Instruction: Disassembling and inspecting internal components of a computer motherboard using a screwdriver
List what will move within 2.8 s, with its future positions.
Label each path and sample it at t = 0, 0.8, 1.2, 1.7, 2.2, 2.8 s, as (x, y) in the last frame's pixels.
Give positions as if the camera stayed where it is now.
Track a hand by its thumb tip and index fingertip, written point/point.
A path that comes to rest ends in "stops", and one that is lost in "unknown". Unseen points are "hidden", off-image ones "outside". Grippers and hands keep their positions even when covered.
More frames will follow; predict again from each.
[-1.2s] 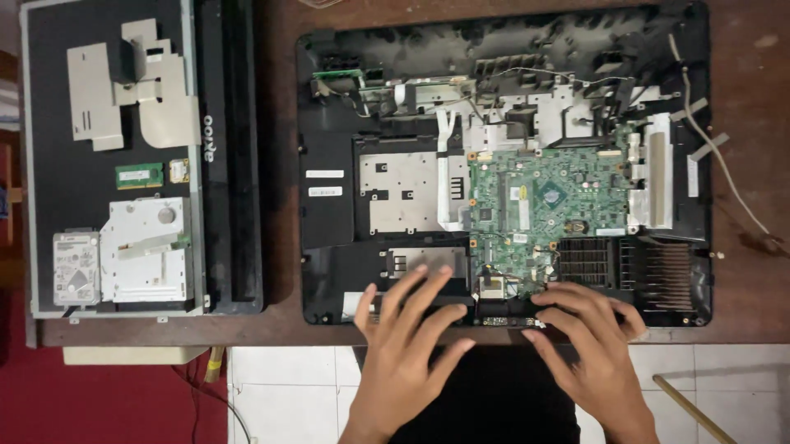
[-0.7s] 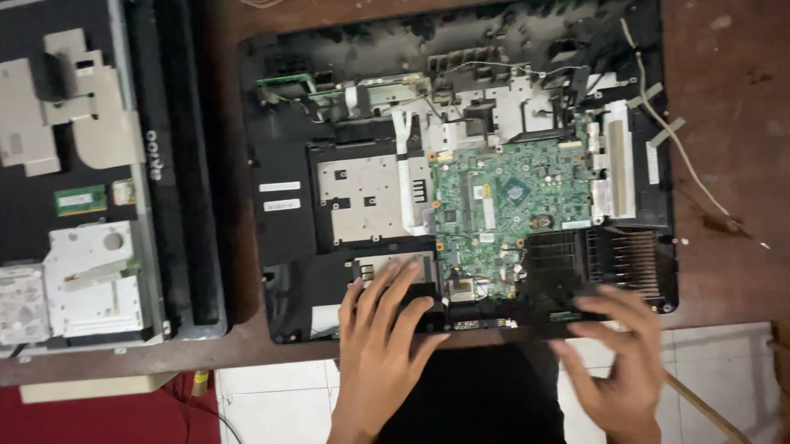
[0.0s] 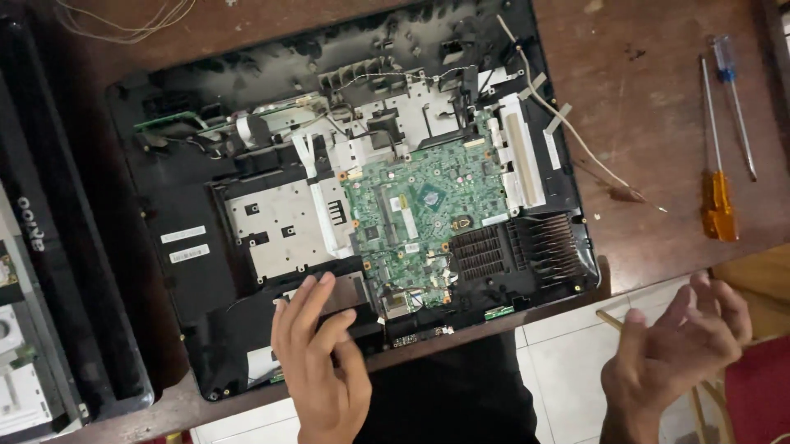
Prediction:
left hand: (336, 329)/(354, 317) (399, 317)/(407, 300) (405, 316)/(408, 298) (402, 315)/(412, 296) (401, 315)/(411, 296) (406, 307)/(407, 268)
right hand: (641, 312)/(692, 317) (458, 331)/(447, 324) (455, 329)/(448, 327) (458, 327)/(451, 332) (454, 329)/(446, 337) (456, 350)/(450, 326)

